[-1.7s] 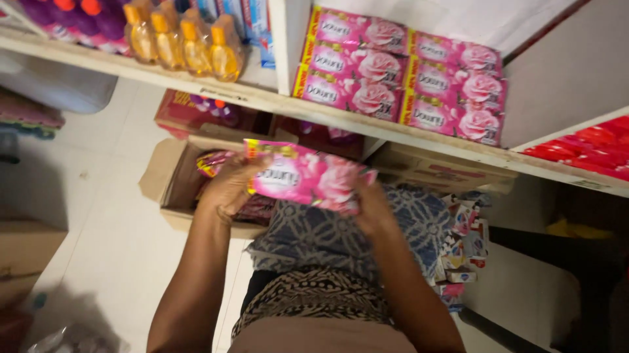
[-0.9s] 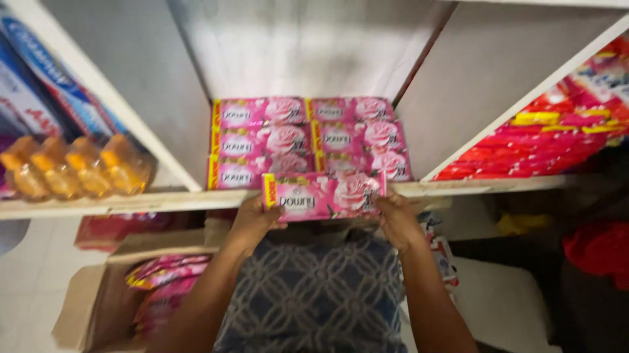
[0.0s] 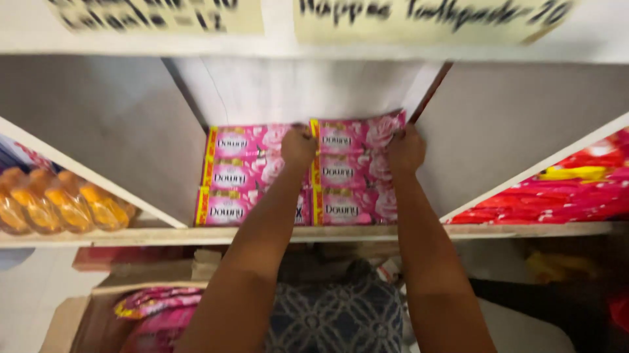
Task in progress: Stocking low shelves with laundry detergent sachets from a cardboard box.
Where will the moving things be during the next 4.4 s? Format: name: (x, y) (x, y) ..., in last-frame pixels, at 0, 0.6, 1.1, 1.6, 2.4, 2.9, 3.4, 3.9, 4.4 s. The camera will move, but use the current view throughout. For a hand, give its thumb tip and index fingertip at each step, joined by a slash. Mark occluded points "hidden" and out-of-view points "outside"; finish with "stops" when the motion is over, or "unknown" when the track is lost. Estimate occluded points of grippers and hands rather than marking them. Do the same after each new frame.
left hand: (315, 141)/(312, 140) (318, 136)/(313, 135) (311, 134)/(307, 128) (322, 137)/(309, 133) (339, 157)/(331, 135) (341, 159)/(332, 135) (334, 167)/(326, 143) (229, 225)/(231, 216) (153, 311)/(154, 310)
right hand: (400, 130)/(402, 132) (401, 129)/(408, 131) (393, 132)/(405, 134) (387, 143)/(395, 142) (364, 155)/(372, 138) (363, 154)/(372, 136) (364, 151)/(372, 134) (368, 165)/(370, 151) (212, 259)/(201, 249)

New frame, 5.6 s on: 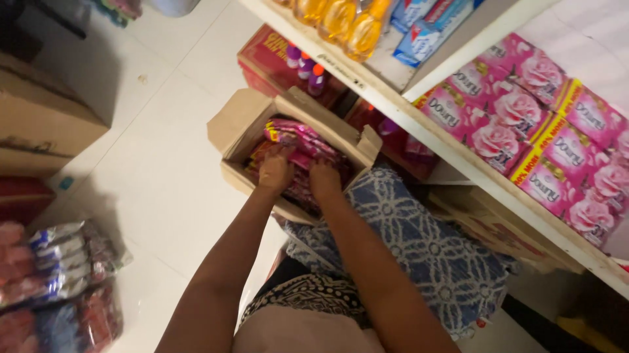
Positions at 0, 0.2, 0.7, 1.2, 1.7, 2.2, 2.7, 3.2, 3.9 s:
pink Downy sachet pack: hidden hidden (311, 144) (314, 142) (303, 151) (306, 162) (317, 162) (354, 137) (544, 160)
left hand: (293, 166)/(293, 147) (293, 168)/(295, 151) (299, 174)/(303, 153) (289, 152)/(287, 146) (293, 142)/(280, 148) (305, 147)/(303, 137) (320, 145)/(315, 135) (338, 107)/(333, 117) (499, 135)/(517, 109)
right hand: (315, 172)/(315, 167) (316, 172)/(315, 172) (317, 165)/(317, 165) (326, 159)/(327, 150) (333, 154)/(335, 157) (316, 167)/(320, 149) (321, 172)/(318, 167) (390, 154)/(387, 149) (615, 192)/(618, 186)

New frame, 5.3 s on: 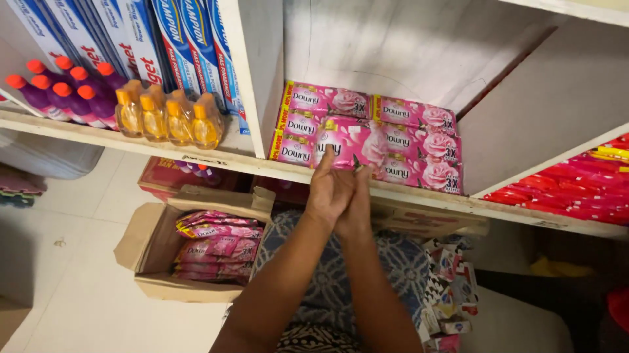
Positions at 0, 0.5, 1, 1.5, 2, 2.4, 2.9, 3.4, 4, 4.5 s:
pink Downy sachet pack: (349, 143) (353, 149) (347, 148) (341, 118) (332, 108) (327, 109) stops
left hand: (328, 147)/(349, 137) (323, 146)/(336, 138) (313, 143)/(322, 141) (306, 127)/(306, 124) (296, 119)/(286, 98) (296, 118)/(299, 113) (295, 119)/(287, 112) (315, 116)/(313, 97) (322, 116)/(321, 97) (316, 119)/(306, 93)
right hand: (373, 168)/(355, 149) (384, 158)/(379, 151) (383, 159)/(375, 157) (382, 130)/(379, 129) (368, 118)/(367, 117) (359, 118)/(363, 117) (358, 115)/(370, 87) (339, 116)/(333, 95) (351, 118)/(352, 98) (355, 124)/(353, 105)

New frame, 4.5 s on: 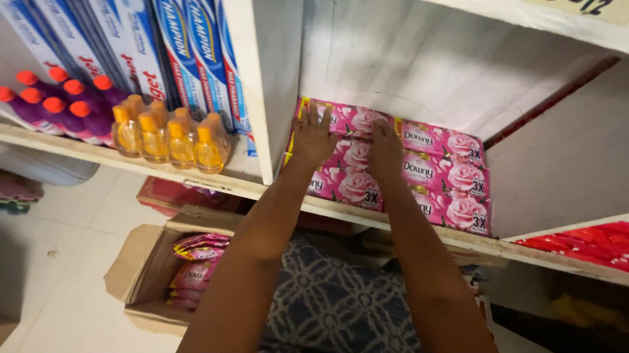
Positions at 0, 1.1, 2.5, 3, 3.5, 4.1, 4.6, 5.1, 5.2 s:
pink Downy sachet pack: hidden (209, 255) (209, 255) (209, 255) (204, 257) (214, 262) (208, 255) (203, 268) (197, 269)
left hand: (336, 134)/(327, 106) (321, 175)/(304, 151) (186, 279)/(168, 267) (187, 278)/(164, 261) (196, 265)/(196, 255) (184, 267)/(185, 263) (175, 255)/(175, 251) (159, 246)/(155, 244) (151, 246)/(154, 246)
right hand: (377, 142)/(376, 122) (353, 188)/(356, 165) (308, 214)/(306, 206) (200, 270)/(183, 254) (205, 268)/(190, 249) (227, 265)/(224, 253) (235, 259)/(234, 256) (223, 267)/(222, 266) (221, 271)/(216, 268)

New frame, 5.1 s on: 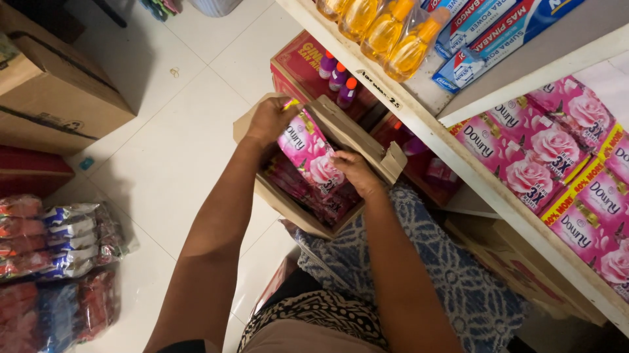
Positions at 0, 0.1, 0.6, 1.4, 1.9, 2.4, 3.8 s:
pink Downy sachet pack: (310, 149) (307, 147) (302, 148) (311, 142) (322, 139) (330, 124) (402, 122)
left hand: (299, 107)/(291, 103) (296, 103)/(294, 105) (284, 103)/(290, 109) (312, 104)/(311, 118) (315, 120)/(324, 117) (304, 101)/(330, 100) (332, 109)/(340, 92)
right hand: (330, 159)/(327, 157) (331, 162)/(326, 156) (332, 158)/(328, 153) (339, 153)/(334, 156) (350, 143)/(347, 143) (367, 149)/(358, 146) (475, 146)/(472, 147)

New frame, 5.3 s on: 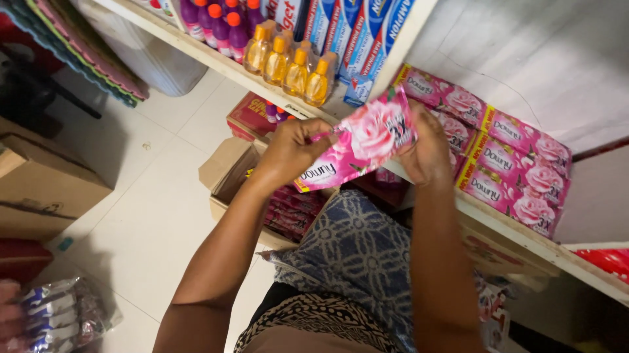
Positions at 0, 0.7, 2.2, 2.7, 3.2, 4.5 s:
pink Downy sachet pack: (359, 142) (370, 164) (435, 194) (429, 131) (428, 127) (430, 125)
left hand: (334, 139)/(334, 142) (346, 162)/(349, 166) (389, 161)/(390, 162) (396, 101)/(398, 93) (404, 97)/(401, 72) (420, 123)/(416, 98)
right hand: (411, 112)/(394, 104) (414, 161)/(407, 153) (491, 208)/(484, 206) (476, 141)/(471, 143) (471, 136)/(463, 136) (460, 133)/(483, 123)

